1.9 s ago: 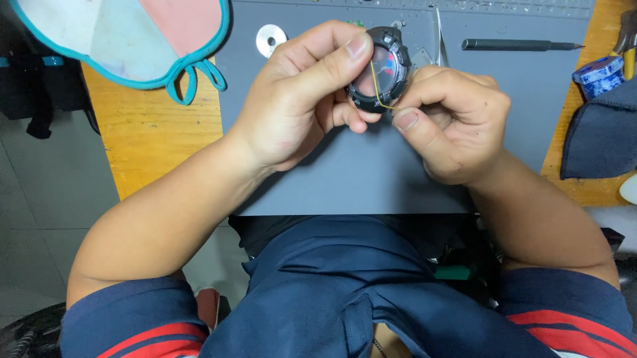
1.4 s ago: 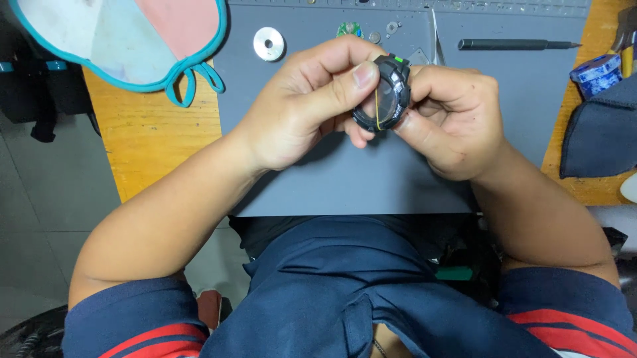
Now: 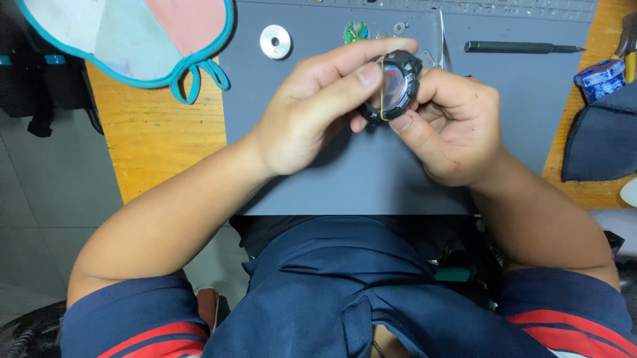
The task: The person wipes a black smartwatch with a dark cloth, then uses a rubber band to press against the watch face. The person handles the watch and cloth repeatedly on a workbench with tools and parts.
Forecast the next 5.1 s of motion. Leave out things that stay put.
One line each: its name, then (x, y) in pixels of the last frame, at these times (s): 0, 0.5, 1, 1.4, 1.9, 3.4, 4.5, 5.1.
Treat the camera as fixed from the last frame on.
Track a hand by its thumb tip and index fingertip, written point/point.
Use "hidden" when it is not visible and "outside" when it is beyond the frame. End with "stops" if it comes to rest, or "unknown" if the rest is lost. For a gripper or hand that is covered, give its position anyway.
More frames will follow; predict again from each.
black watch case: (390, 87) (402, 75) (402, 76) (407, 79) (375, 29) (380, 34) (396, 94) (383, 52)
yellow rubber band: (382, 93) (396, 84) (397, 86) (401, 87) (380, 68) (376, 62) (406, 83) (389, 61)
left hand: (377, 71)/(416, 46) (380, 84)/(411, 40) (384, 85)/(397, 24) (389, 90)/(409, 43) (350, 35)/(356, 7) (351, 38)/(368, 10) (391, 101)/(405, 65) (371, 62)/(369, 25)
right hand: (394, 112)/(399, 115) (413, 108)/(422, 116) (409, 109)/(421, 113) (408, 113)/(410, 107) (404, 120)/(407, 136) (406, 85)/(409, 100) (429, 91)/(416, 90) (405, 112)/(391, 89)

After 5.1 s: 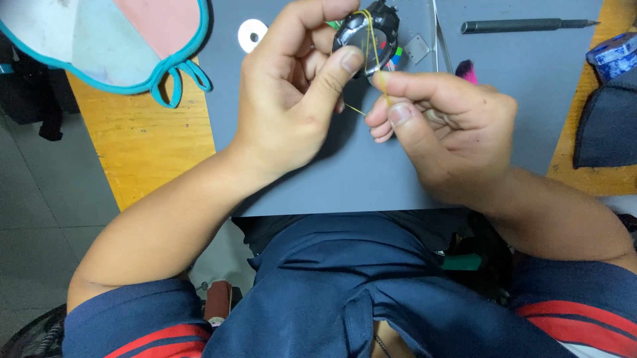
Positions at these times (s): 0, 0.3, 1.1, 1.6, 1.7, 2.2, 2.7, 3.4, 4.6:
black watch case: (366, 40) (351, 28) (394, 116) (386, 103) (385, 91) (380, 67) (357, 45) (381, 63) (391, 64)
yellow rubber band: (374, 50) (351, 49) (387, 112) (406, 91) (407, 80) (395, 65) (354, 59) (376, 65) (385, 70)
left hand: (354, 52)/(350, 11) (327, 30)/(331, 9) (360, 103)/(400, 70) (383, 103)/(404, 75) (381, 98)/(397, 68) (369, 78)/(381, 40) (333, 45)/(340, 23) (354, 58)/(371, 30) (367, 72)/(383, 36)
right hand: (396, 105)/(379, 80) (373, 107)/(359, 86) (473, 96)/(476, 38) (471, 106)/(500, 50) (458, 110)/(490, 64) (416, 114)/(438, 105) (367, 134)/(376, 120) (392, 98)/(425, 91) (397, 113)/(408, 98)

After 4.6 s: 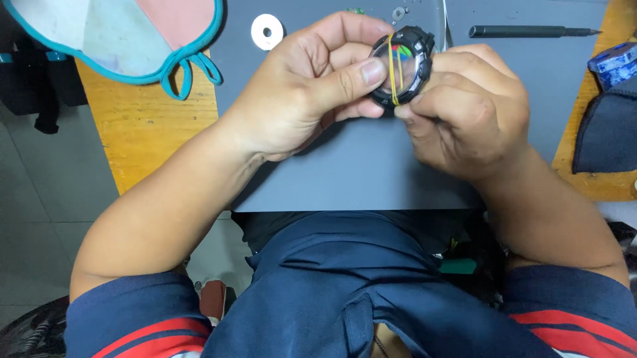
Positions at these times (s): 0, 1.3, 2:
black watch case: (400, 67) (403, 105) (370, 33)
yellow rubber band: (394, 72) (409, 90) (459, 77)
left hand: (378, 73)/(394, 40) (386, 107)/(401, 78) (355, 35)/(366, 6)
right hand: (405, 114)/(415, 99) (468, 63)/(498, 54) (440, 128)/(442, 125)

